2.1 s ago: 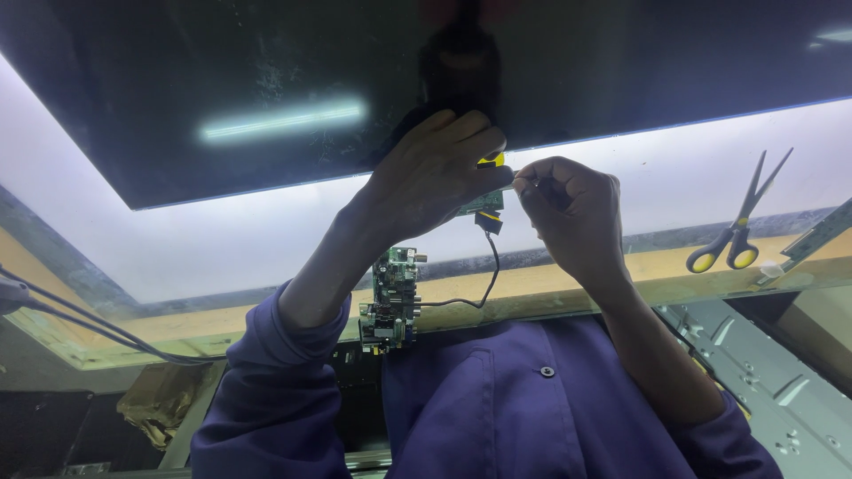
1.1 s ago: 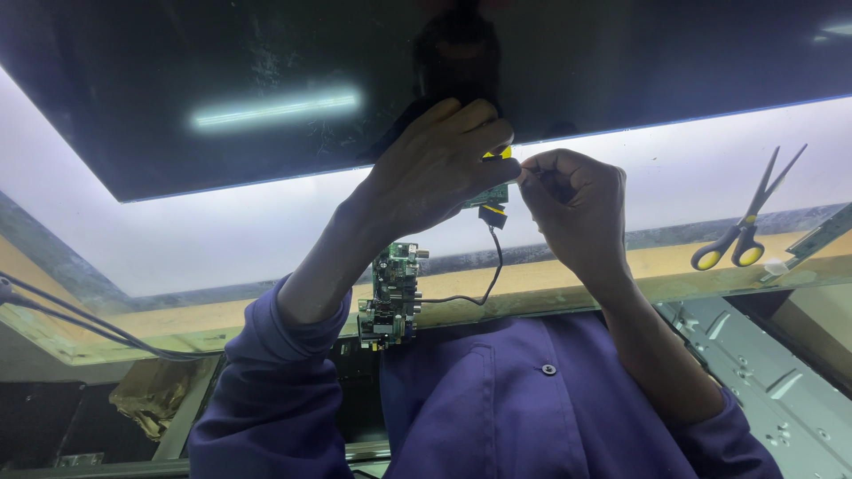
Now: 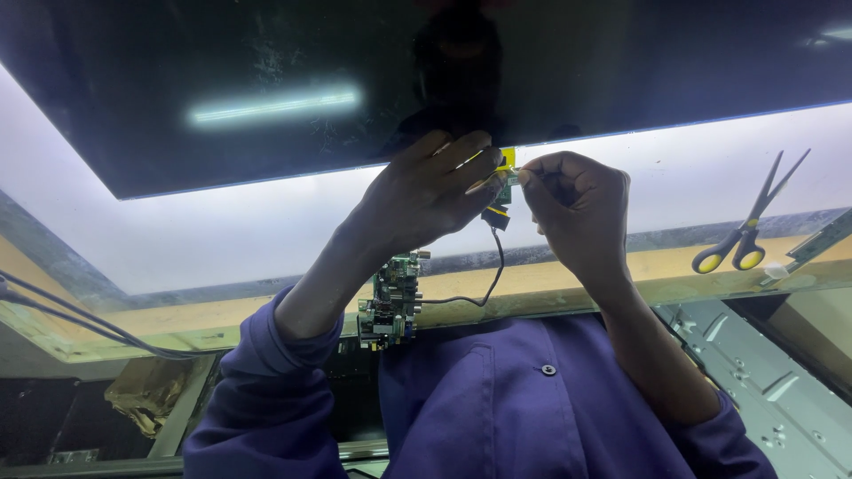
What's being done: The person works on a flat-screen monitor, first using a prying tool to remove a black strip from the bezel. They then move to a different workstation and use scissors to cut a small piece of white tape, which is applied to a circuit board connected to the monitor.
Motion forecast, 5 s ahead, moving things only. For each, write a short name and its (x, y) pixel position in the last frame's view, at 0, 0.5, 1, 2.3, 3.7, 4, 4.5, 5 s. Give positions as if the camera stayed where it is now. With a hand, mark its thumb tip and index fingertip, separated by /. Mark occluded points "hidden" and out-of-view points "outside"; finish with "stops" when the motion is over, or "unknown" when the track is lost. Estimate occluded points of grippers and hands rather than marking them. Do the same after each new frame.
small piece of white tape: (514, 176) (515, 177) (524, 174) (524, 178) outside (625, 428) (604, 401) (601, 409)
left hand: (486, 174)/(490, 186) (485, 181)/(484, 188) (478, 180)/(477, 189) (483, 187)/(477, 194) (542, 304)/(569, 306) (616, 457)/(621, 439) (598, 417)/(591, 420) (618, 435)/(609, 418)
right hand: (525, 173)/(521, 176) (526, 174)/(520, 177) (539, 174)/(533, 176) (533, 173)/(538, 175) outside (622, 416)/(629, 415) (611, 393)/(613, 389) (602, 397)/(604, 398)

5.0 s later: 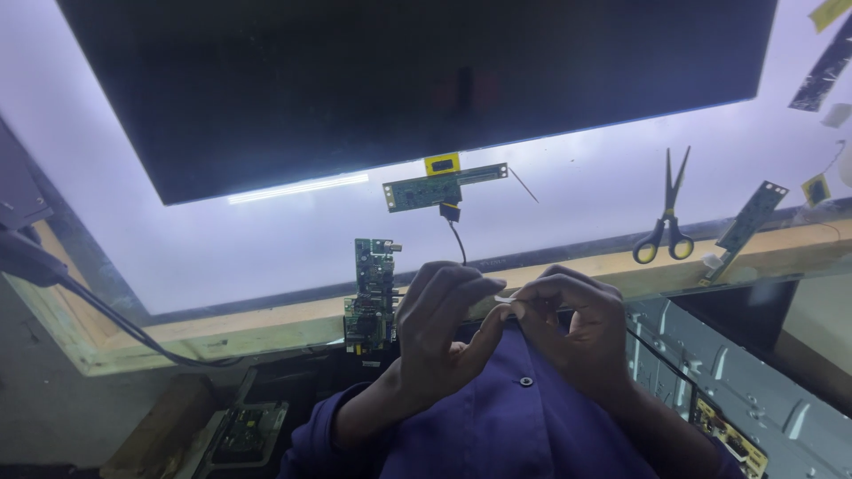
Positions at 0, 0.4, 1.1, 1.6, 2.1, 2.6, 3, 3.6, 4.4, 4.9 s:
small piece of white tape: (506, 301) (559, 317) (664, 337) (755, 352) (801, 367) (802, 372) (802, 378) (803, 386) (788, 379) (757, 380)
black and yellow scissors: (668, 216) (668, 216) (664, 215) (686, 312) (681, 340) (679, 333) (675, 333) (674, 336) (659, 223) (659, 227)
left hand: (507, 301)/(502, 292) (554, 314)/(550, 314) (665, 337)/(648, 340) (756, 354)/(737, 356) (793, 369)/(787, 373) (797, 371)/(795, 375) (818, 375)/(794, 371) (818, 387)/(797, 385) (783, 388)/(778, 372) (754, 389)/(749, 370)
right hand: (515, 305)/(517, 305) (565, 312)/(571, 326) (665, 258)/(701, 231) (712, 372)/(690, 315) (695, 437)/(685, 373) (694, 425)/(685, 375) (689, 423)/(688, 367) (688, 426)/(686, 386) (690, 279)/(711, 253) (700, 293)/(709, 269)

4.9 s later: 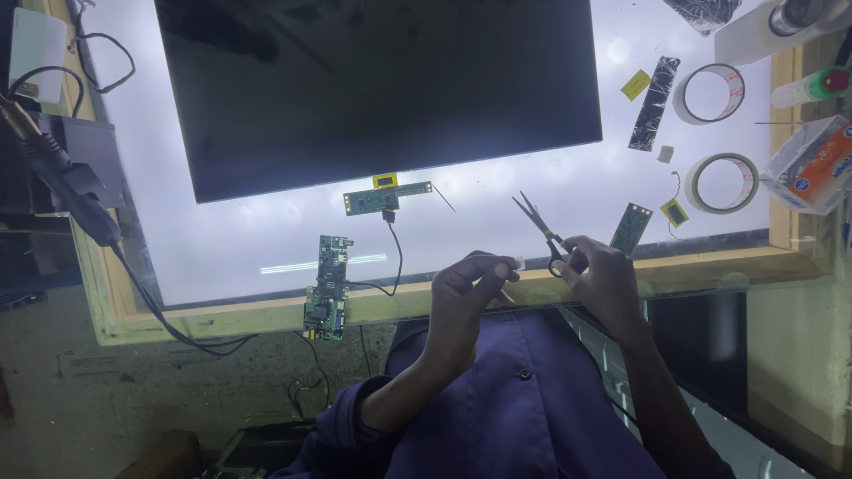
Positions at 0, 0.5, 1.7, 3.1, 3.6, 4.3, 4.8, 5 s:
small piece of white tape: (518, 265) (498, 272) (458, 267) (394, 205) (386, 178) (391, 184) stops
left hand: (509, 265)/(519, 264) (488, 274)/(497, 272) (443, 273)/(451, 265) (374, 196)/(373, 196) (365, 188)/(365, 174) (372, 193)/(376, 180) stops
right hand: (556, 267)/(562, 249) (505, 280)/(500, 272) (466, 271)/(463, 272) (398, 203)/(399, 205) (389, 175)/(391, 179) (395, 181)/(396, 183) stops

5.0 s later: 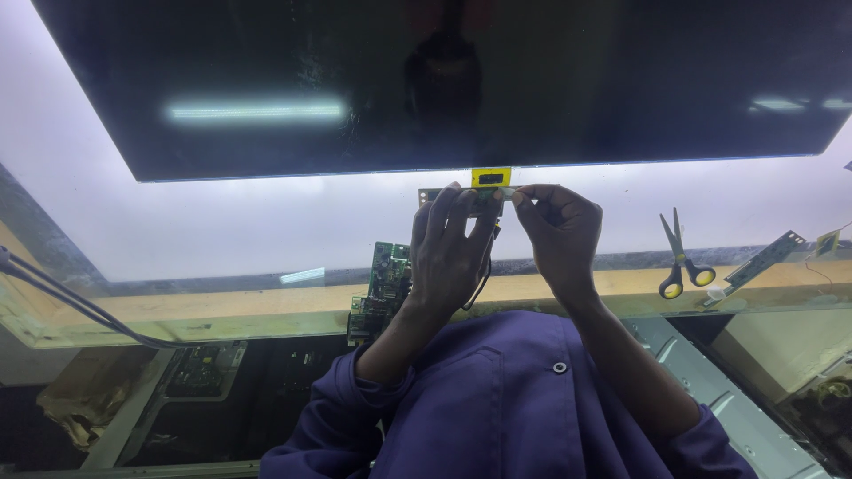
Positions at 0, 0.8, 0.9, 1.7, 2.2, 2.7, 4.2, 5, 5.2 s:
left hand: (488, 217)/(497, 197) (489, 215)/(500, 194) (489, 215)/(500, 194) (488, 214)/(499, 194) (491, 214)/(500, 197) (486, 222)/(502, 205) (325, 229)/(333, 208) (324, 214)/(331, 184) (327, 217)/(330, 182)
right hand: (517, 192)/(517, 193) (520, 191)/(518, 192) (521, 191)/(519, 192) (525, 221)/(502, 195) (522, 222)/(505, 192) (533, 221)/(508, 193) (665, 259)/(652, 212) (660, 252)/(637, 201) (662, 250)/(638, 199)

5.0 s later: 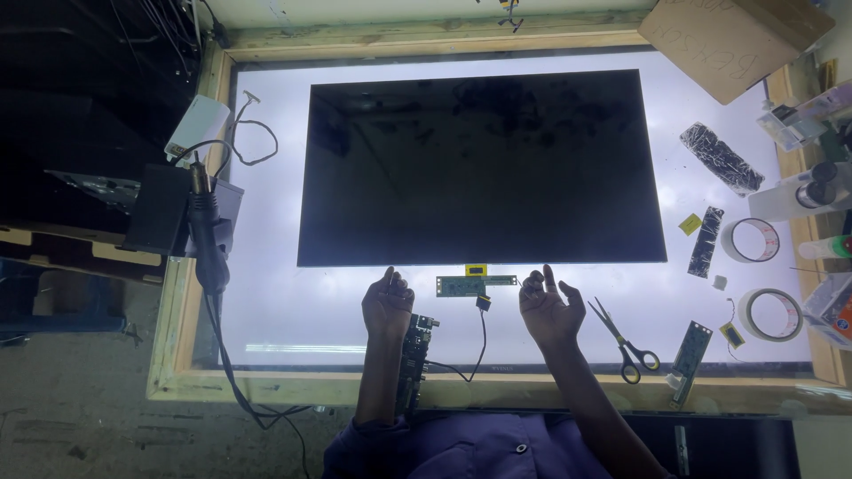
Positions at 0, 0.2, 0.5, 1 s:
left hand: (387, 278)/(393, 267) (388, 279)/(392, 268) (387, 276)/(389, 266) (361, 233)/(366, 237)
right hand: (561, 283)/(549, 269) (561, 282)/(550, 269) (563, 280)/(552, 266) (587, 235)/(573, 248)

